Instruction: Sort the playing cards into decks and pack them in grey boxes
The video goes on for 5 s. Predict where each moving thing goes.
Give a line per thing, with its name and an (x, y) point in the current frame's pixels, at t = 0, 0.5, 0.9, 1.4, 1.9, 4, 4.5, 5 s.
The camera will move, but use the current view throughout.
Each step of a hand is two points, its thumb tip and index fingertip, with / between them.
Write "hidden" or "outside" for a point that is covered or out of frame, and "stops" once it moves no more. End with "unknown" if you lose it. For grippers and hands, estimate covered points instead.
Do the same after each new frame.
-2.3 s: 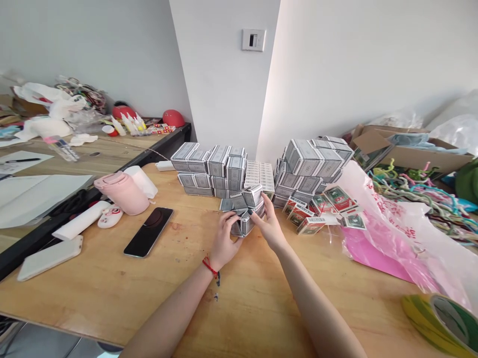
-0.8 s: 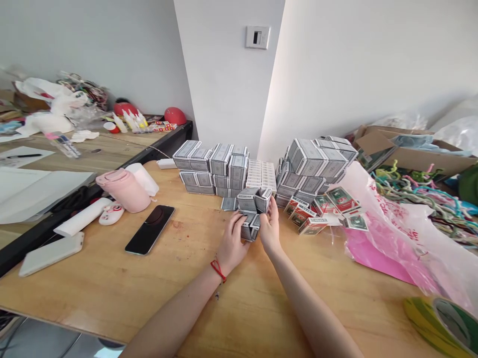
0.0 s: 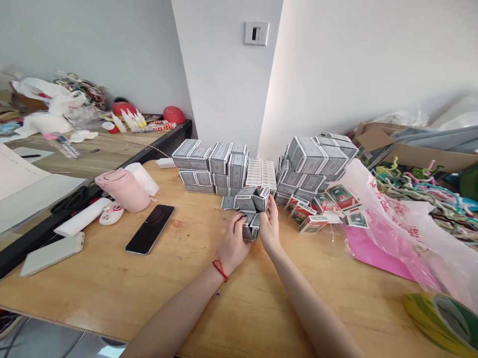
left hand: (249, 237)/(248, 219) (249, 237)/(250, 220) (250, 237)/(252, 220) (250, 238)/(252, 221) (251, 239)/(254, 223) (251, 238)/(254, 218) (250, 239)/(256, 220) (251, 239)/(258, 221)

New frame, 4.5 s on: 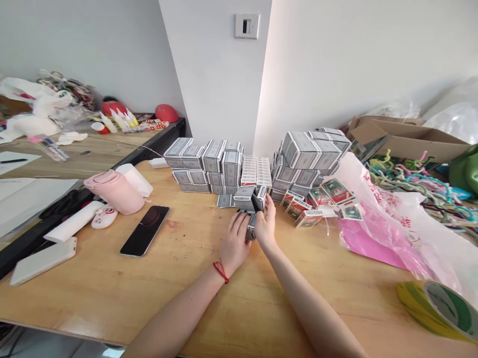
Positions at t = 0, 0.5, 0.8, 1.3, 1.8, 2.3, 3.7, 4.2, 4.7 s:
grey interlocked playing-card boxes: (251, 207) (251, 205) (252, 204) (242, 204) (242, 204) (245, 206) (244, 205) (243, 201) (241, 200)
left hand: (246, 236)/(251, 217) (247, 236)/(253, 218) (249, 235)/(256, 222) (248, 231)/(241, 214) (249, 233)/(239, 214) (249, 232)/(241, 214) (248, 231)/(240, 215) (246, 230)/(236, 212) (235, 224)/(237, 212)
right hand: (260, 213)/(267, 196) (260, 215)/(267, 196) (260, 211)/(267, 198) (247, 214)/(254, 193) (245, 218)/(253, 194) (246, 218)/(254, 193) unknown

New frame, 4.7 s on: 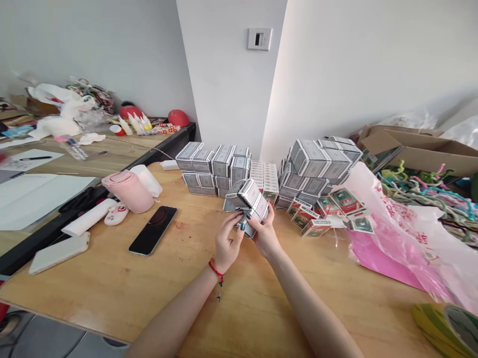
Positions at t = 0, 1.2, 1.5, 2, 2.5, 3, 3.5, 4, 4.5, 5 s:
grey interlocked playing-card boxes: (248, 205) (248, 207) (249, 205) (249, 207) (248, 206) (240, 214) (237, 217) (254, 220) (244, 230) (238, 229)
left hand: (241, 228)/(244, 217) (247, 231)/(236, 210) (251, 236)/(240, 212) (247, 231)/(241, 215) (243, 227)/(236, 211) (242, 224)/(241, 214) (246, 232)/(241, 215) (249, 238)/(247, 214) (235, 220)/(234, 208) unknown
right hand: (251, 217)/(266, 202) (254, 215)/(268, 199) (256, 213)/(268, 200) (253, 214)/(269, 203) (255, 214)/(269, 198) (250, 219)/(257, 199) (257, 212)/(251, 207) (265, 207)/(260, 199) (247, 220)/(243, 207) (244, 222)/(239, 208)

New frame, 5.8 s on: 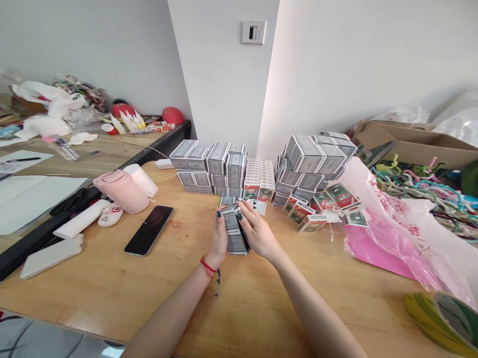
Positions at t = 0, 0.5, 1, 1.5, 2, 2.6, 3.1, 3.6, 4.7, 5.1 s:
grey interlocked playing-card boxes: (235, 229) (235, 228) (236, 228) (236, 228) (236, 229) (234, 228) (235, 227) (233, 225) (227, 223) (224, 221)
left hand: (220, 215)/(227, 208) (219, 218)/(225, 209) (220, 220)/(222, 211) (221, 220)/(222, 211) (220, 219)/(223, 211) (219, 215)/(222, 209) (219, 215)/(224, 209) (216, 213)/(221, 207) (211, 211)/(223, 209) (210, 211)/(225, 209)
right hand: (241, 218)/(238, 202) (242, 218)/(236, 205) (243, 217)/(237, 205) (242, 217)/(236, 206) (242, 218)/(236, 209) (241, 223)/(237, 202) (245, 226)/(238, 203) (240, 230)/(238, 207) (249, 241)/(231, 218) (241, 232)/(228, 219)

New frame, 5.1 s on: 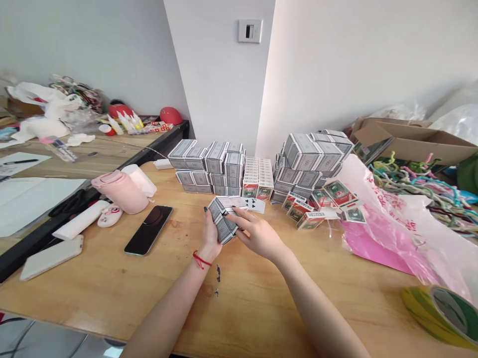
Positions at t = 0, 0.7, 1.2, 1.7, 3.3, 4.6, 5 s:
grey interlocked playing-card boxes: (223, 220) (226, 220) (225, 219) (226, 220) (235, 227) stops
right hand: (240, 230)/(227, 218) (245, 226)/(230, 216) (244, 225)/(229, 214) (244, 225)/(230, 214) (244, 218)/(238, 200) (243, 216)/(237, 206) (244, 217)/(236, 206)

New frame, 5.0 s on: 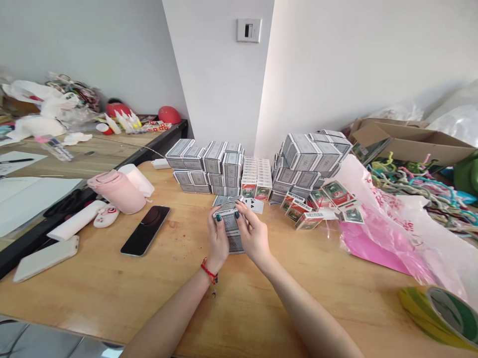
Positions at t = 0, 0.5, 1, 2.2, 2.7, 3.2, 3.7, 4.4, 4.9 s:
grey interlocked playing-card boxes: (232, 229) (231, 229) (230, 226) (226, 213) (242, 225) (244, 223) (242, 232) (229, 211) (242, 220)
left hand: (219, 219)/(220, 210) (220, 220)/(221, 211) (214, 213)/(221, 209) (229, 219)/(210, 203) (239, 238)/(230, 210) (238, 232)/(232, 212) (228, 215)/(237, 212) (233, 228)/(233, 215) (207, 213)/(240, 211)
right hand: (241, 218)/(234, 206) (240, 222)/(232, 205) (238, 220)/(231, 206) (236, 224)/(228, 221) (255, 222)/(256, 192) (254, 227)/(255, 198) (259, 205)/(252, 204) (260, 215)/(259, 191) (266, 206)/(260, 196)

